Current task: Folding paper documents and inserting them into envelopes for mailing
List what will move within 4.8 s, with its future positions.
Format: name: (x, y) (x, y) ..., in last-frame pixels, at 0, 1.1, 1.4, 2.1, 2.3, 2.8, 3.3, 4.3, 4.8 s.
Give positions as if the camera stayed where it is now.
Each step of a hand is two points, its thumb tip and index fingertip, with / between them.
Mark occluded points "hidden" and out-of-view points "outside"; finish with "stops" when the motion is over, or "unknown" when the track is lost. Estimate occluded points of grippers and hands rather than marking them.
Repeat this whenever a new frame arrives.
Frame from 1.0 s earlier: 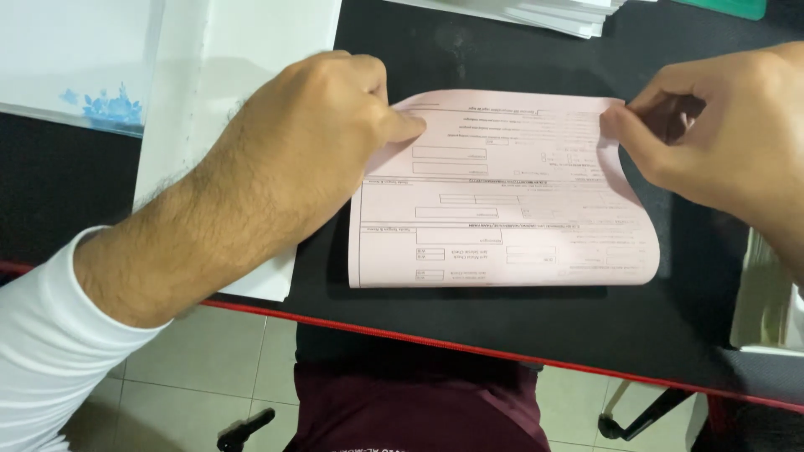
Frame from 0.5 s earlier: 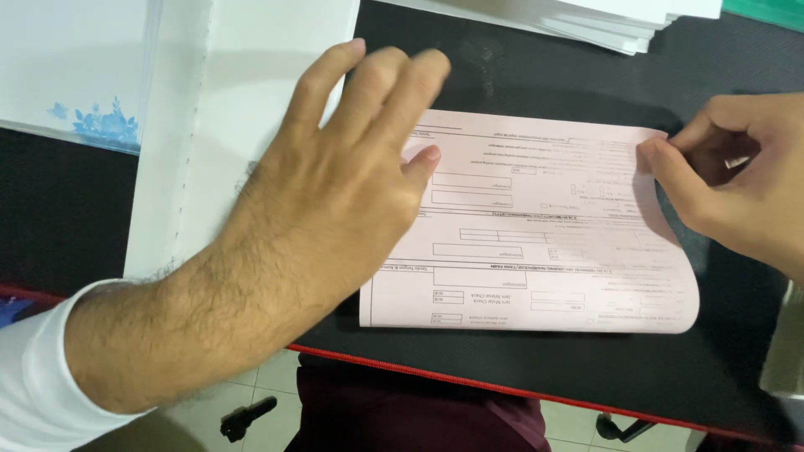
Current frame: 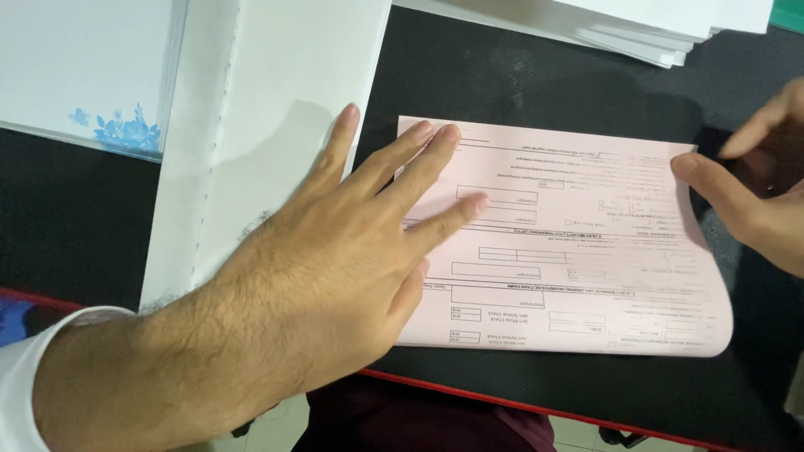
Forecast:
pink printed paper form: (550, 236) (531, 251) (534, 253) (536, 256) (534, 252) (518, 237) (527, 244) (526, 272) (532, 252)
left hand: (426, 262)/(487, 198) (439, 317)/(467, 210) (442, 317)/(471, 206) (437, 325)/(471, 218) (437, 336)/(467, 222) (395, 370)/(478, 204) (385, 372)/(477, 210) (391, 361)/(481, 204) (384, 364)/(477, 207)
right hand: (685, 171)/(717, 161) (485, 332)/(668, 267) (488, 348)/(665, 213) (562, 375)/(673, 196) (619, 374)/(676, 200) (633, 367)/(665, 162) (647, 370)/(659, 139) (434, 350)/(488, 299) (605, 356)/(702, 338)

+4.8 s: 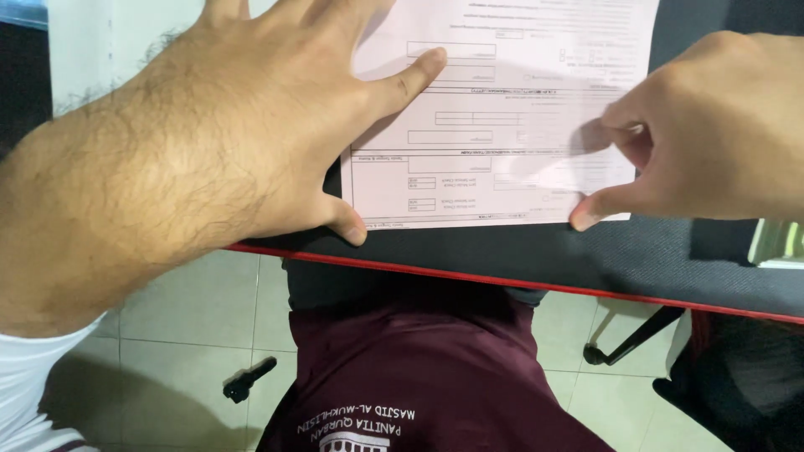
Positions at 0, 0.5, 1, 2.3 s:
left hand: (354, 248)/(432, 52) (345, 232)/(439, 85) (489, 303)/(463, 223) (426, 113)/outside
right hand: (578, 224)/(670, 180) (543, 225)/(557, 178) (486, 306)/(506, 217) (638, 138)/(655, 33)

